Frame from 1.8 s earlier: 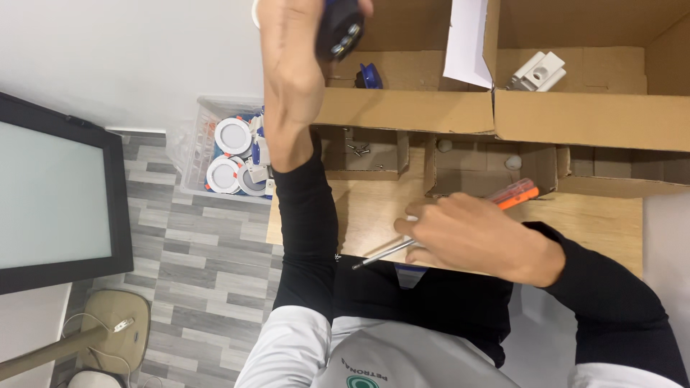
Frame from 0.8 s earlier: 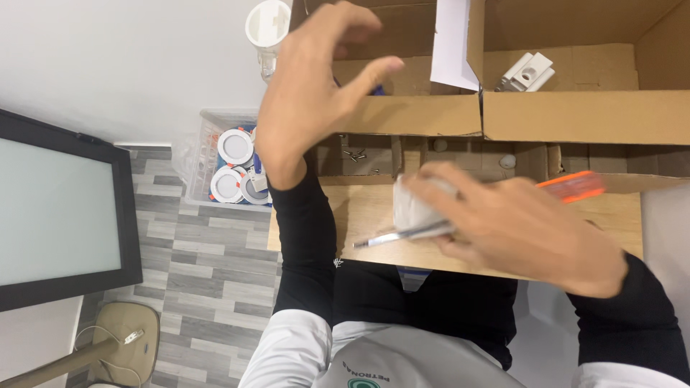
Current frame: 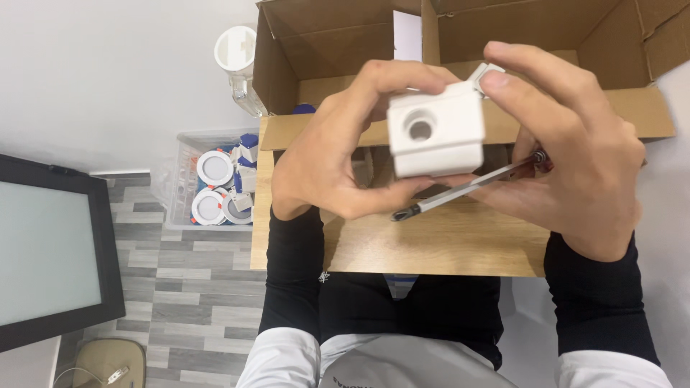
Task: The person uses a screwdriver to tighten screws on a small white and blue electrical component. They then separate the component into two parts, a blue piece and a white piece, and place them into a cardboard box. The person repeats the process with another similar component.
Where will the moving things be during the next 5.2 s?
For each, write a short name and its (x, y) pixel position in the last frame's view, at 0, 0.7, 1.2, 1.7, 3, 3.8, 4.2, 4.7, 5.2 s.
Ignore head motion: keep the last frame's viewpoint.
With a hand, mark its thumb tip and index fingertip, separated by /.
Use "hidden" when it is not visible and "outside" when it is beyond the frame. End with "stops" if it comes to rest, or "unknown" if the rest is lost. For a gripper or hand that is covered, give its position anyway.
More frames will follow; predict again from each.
orange-handled screwdriver: (517, 170) (535, 176) (527, 172) (532, 163) (533, 189) (568, 175) (591, 146) (577, 85) (565, 44)
white plastic housing: (437, 131) (458, 127) (445, 127) (463, 128) (468, 111) (481, 107) (492, 84) (486, 49) (453, 61)
left hand: (436, 177)/(437, 85) (439, 204)/(452, 101) (421, 169)/(418, 42) (409, 131)/(424, 106) (425, 137)/(453, 111) (453, 169)/(439, 71) (467, 147)/(458, 44) (437, 65)/(429, 43) (379, 48)/(367, 41)
right hand: (445, 153)/(488, 90) (461, 153)/(499, 111) (457, 150)/(523, 68) (467, 168)/(527, 48) (467, 140)/(485, 139) (509, 193)/(510, 108) (498, 155)/(545, 83) (481, 76)/(575, 69) (530, 16)/(583, 51)

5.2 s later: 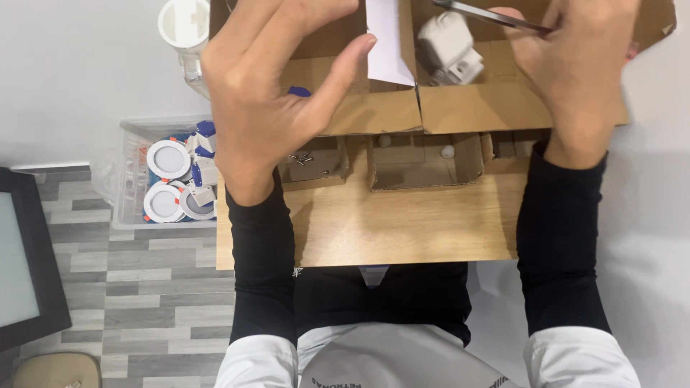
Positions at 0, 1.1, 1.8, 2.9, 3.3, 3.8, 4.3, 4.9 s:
orange-handled screwdriver: (534, 28) (497, 165) (493, 211) (471, 229) (474, 216) stops
white and blue electrical socket: hidden (166, 195) (190, 177) (187, 271) (344, 247) (361, 239) stops
small white screw-on cap: hidden hidden hidden hidden (350, 242) (370, 239) stops
left hand: (363, 20)/(350, 11) (136, 150)/(84, 140) (206, 177)/(187, 176) (150, 271)/(206, 228) (361, 271)/(359, 235) (369, 246)/(376, 229) (382, 240)/(371, 228) (380, 240)/(370, 230)
right hand: outside/(552, 36) (489, 180)/(471, 179) (468, 208)/(459, 217) (466, 234)/(465, 228) (378, 274)/(395, 232) (362, 248)/(373, 214) (361, 245)/(374, 211) (369, 246)/(385, 209)

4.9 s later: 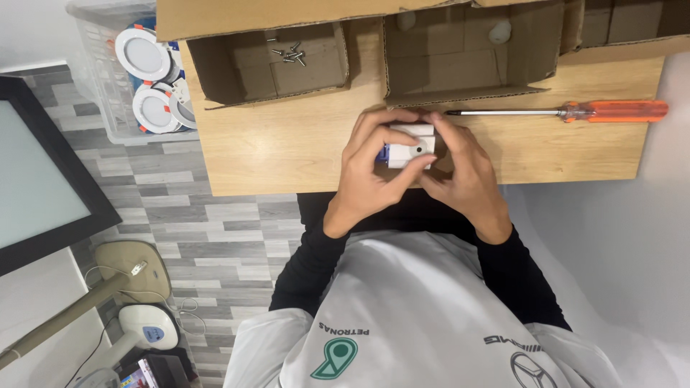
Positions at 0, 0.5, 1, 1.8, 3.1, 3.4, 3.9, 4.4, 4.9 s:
orange-handled screwdriver: (556, 112) (556, 112) (556, 112) (556, 112) (543, 128) (547, 152) (519, 173) (510, 170) (504, 170)
white and blue electrical socket: (408, 147) (409, 148) (415, 150) (417, 151) (391, 149) (372, 155) (375, 144) stops
small white screw-on cap: (419, 150) (418, 149) hidden hidden (384, 25) hidden hidden hidden hidden
left hand: (430, 156)/(418, 144) (432, 163)/(435, 141) (426, 163)/(435, 149) (443, 166)/(437, 154) (355, 184)/(409, 166) (371, 182)/(384, 144) (403, 166)/(375, 125) (397, 163)/(379, 127) (397, 163)/(380, 127)
right hand: (410, 158)/(437, 111) (407, 160)/(442, 113) (406, 161)/(441, 114) (401, 164)/(433, 121) (563, 143)/(583, 124) (582, 167)/(614, 161) (584, 183)/(587, 171) (571, 180)/(575, 168) (545, 183)/(555, 167)

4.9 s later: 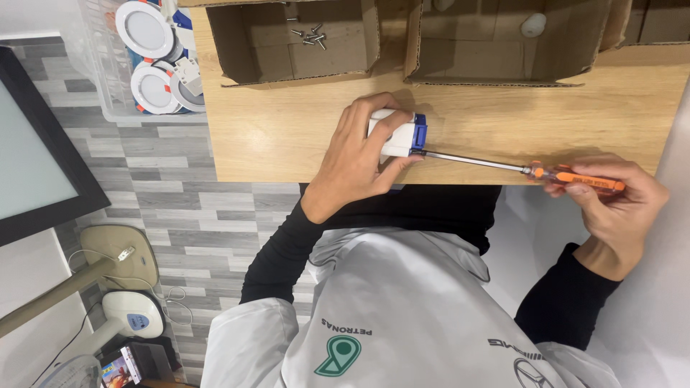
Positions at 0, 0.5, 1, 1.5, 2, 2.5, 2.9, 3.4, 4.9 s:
right hand: (567, 184)/(578, 169) (586, 169)/(567, 162) (568, 188)/(575, 161) (559, 189)/(578, 173) (573, 177)/(581, 171) (571, 171)/(569, 165) (573, 178)/(576, 160) (556, 183)/(580, 172) (586, 160)/(579, 159)

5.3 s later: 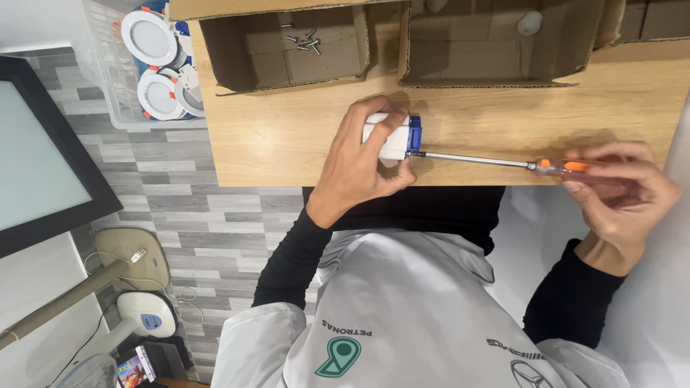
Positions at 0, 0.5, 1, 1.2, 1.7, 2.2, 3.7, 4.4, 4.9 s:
orange-handled screwdriver: (529, 165) (528, 170) (528, 170) (529, 170) (532, 172) (534, 171) (556, 159) (539, 163) (534, 163)
left hand: (406, 153)/(403, 115) (406, 156)/(403, 114) (407, 156)/(404, 113) (406, 156)/(403, 113) (406, 156)/(404, 112) (412, 154)/(401, 114) (418, 163)/(398, 116) (412, 155)/(418, 134) (424, 167)/(419, 135)
right hand: (563, 183)/(590, 167) (568, 187)/(589, 169) (585, 169)/(579, 164) (577, 184)/(587, 172) (597, 191)/(591, 166) (589, 187)/(592, 175) (635, 186)/(641, 165) (618, 182)/(619, 164) (611, 172)/(598, 161)

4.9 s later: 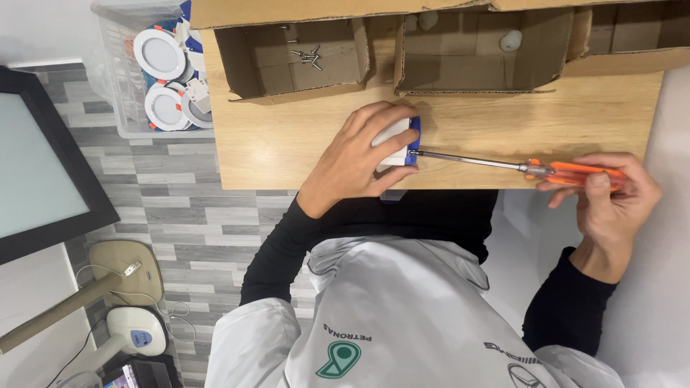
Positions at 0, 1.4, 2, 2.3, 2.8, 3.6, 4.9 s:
left hand: (419, 167)/(414, 137) (416, 165)/(416, 136) (417, 165)/(416, 136) (416, 164)/(415, 135) (417, 167)/(414, 135) (416, 166)/(415, 135) (409, 156)/(413, 142)
right hand: (592, 173)/(581, 165) (576, 160)/(555, 172) (568, 173)/(561, 152) (560, 176)/(565, 167) (565, 171)/(558, 167) (565, 173)/(566, 166) (567, 170)/(574, 161)

